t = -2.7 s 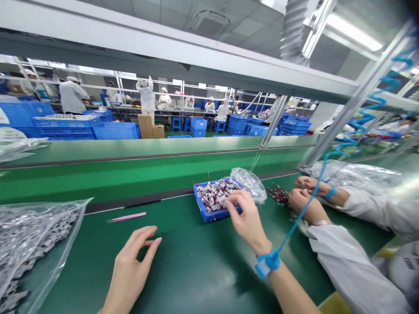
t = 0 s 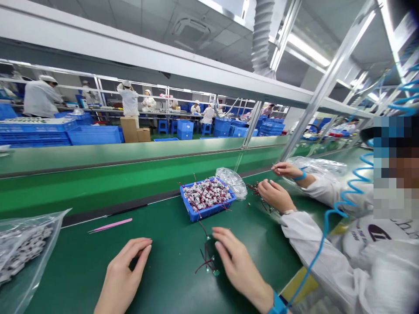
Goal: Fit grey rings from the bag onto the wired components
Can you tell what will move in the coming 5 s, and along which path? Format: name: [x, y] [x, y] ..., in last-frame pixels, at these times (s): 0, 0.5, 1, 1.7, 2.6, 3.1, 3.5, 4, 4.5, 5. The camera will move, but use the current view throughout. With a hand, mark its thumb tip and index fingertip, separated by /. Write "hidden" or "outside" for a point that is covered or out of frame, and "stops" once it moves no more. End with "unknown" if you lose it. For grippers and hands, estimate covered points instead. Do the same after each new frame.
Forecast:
grey plastic ring: hidden hidden hidden hidden [120, 236] [133, 244] [130, 242] [136, 244] stops
small green board with red and black wires: hidden hidden hidden [160, 229] [140, 237] [142, 241] [140, 243] stops
left hand: [151, 248]/[153, 245] [188, 288]/[197, 281] [102, 258]/[112, 254] [28, 263]/[49, 257] [124, 237]/[124, 231] [138, 245]/[141, 235] [136, 240]/[139, 234] [140, 241]/[142, 236] [142, 243]/[142, 239] [143, 245]/[144, 242]
right hand: [220, 243]/[213, 235] [225, 237]/[220, 224] [159, 242]/[150, 241] [163, 227]/[161, 232] [145, 233]/[147, 241] [144, 239]/[148, 248] [142, 239]/[150, 246] [141, 239]/[152, 246] [143, 238]/[148, 248] [143, 242]/[145, 251]

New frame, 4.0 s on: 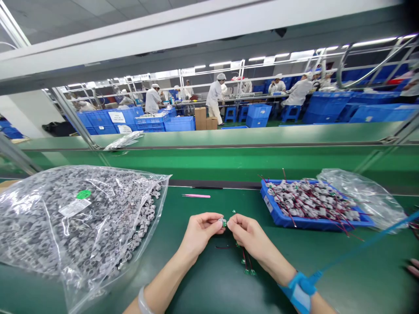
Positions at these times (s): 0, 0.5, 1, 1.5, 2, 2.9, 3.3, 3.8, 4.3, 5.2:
right hand: [225, 220]/[234, 231] [226, 220]/[230, 230] [226, 224]/[228, 232] [228, 222]/[230, 227] [227, 225]/[231, 235] [228, 221]/[231, 231] [228, 220]/[230, 231] [228, 225]/[228, 234] [225, 221]/[228, 230] [225, 220]/[225, 226]

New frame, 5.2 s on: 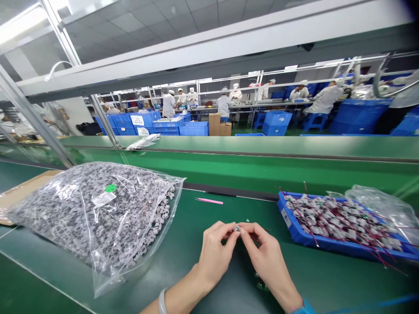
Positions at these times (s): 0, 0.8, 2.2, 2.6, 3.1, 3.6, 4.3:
small green board with red and black wires: [238, 229] [307, 192] hidden hidden hidden hidden hidden
grey plastic ring: hidden hidden [230, 217] [236, 225] [241, 227] stops
small green board with red and black wires: [247, 221] [247, 221] [251, 219] [244, 225] [242, 228] stops
left hand: [240, 233]/[245, 229] [171, 200]/[176, 200] [236, 220]/[233, 212] [244, 231]/[241, 222] [244, 229]/[243, 223] [244, 233]/[239, 229] [243, 224]/[238, 225]
right hand: [240, 228]/[240, 235] [316, 190]/[312, 196] [257, 220]/[254, 225] [248, 223]/[248, 232] [243, 228]/[243, 234] [244, 230]/[245, 235] [244, 229]/[249, 239]

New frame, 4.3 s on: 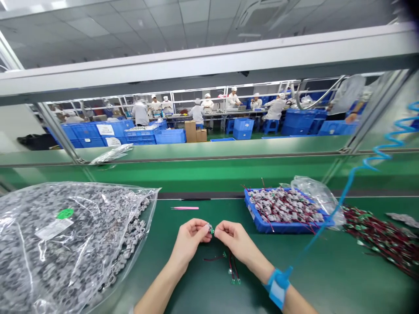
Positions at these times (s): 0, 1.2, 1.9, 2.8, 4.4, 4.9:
grey plastic ring: [210, 229] [211, 233] [219, 223] hidden hidden hidden
small green board with red and black wires: [213, 231] [212, 234] [221, 224] [279, 186] hidden hidden
left hand: [212, 225]/[209, 227] [214, 233]/[216, 232] [216, 234]/[212, 221] [212, 231]/[215, 228] unknown
right hand: [214, 230]/[219, 238] [214, 232]/[219, 239] [228, 218]/[228, 227] [283, 186]/[280, 190] unknown

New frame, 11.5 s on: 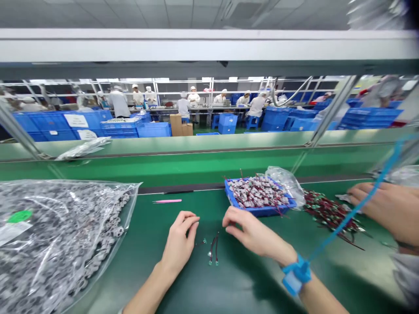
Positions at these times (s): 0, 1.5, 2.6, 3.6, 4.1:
small green board with red and black wires: [217, 261] [190, 221] [190, 222] [192, 224] [192, 225]
small cluster of grey plastic rings: hidden [161, 206] [182, 202] stops
left hand: [196, 221]/[202, 220] [171, 213]/[169, 209] [193, 220]/[193, 217] [194, 225]/[198, 222] [193, 226]/[198, 222]
right hand: [231, 222]/[228, 227] [201, 218]/[200, 224] [201, 220]/[200, 227] [197, 223]/[199, 230] [196, 224]/[199, 230]

